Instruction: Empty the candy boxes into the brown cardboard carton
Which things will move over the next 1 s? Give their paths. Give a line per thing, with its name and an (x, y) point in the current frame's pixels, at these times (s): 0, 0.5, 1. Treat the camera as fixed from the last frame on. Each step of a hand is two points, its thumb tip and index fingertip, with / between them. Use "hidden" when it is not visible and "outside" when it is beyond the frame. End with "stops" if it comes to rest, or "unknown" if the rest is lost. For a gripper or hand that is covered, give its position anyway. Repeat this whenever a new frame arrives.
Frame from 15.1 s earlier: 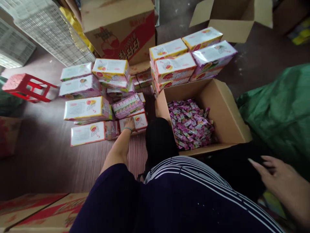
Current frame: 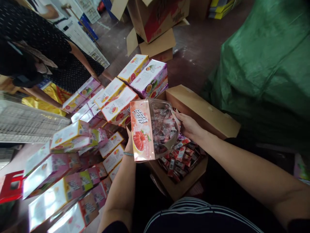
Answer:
pink strawberry candy box: (153, 129) (155, 136) (171, 140)
right hand: (171, 113)/(175, 116) (172, 120)/(173, 119) unknown

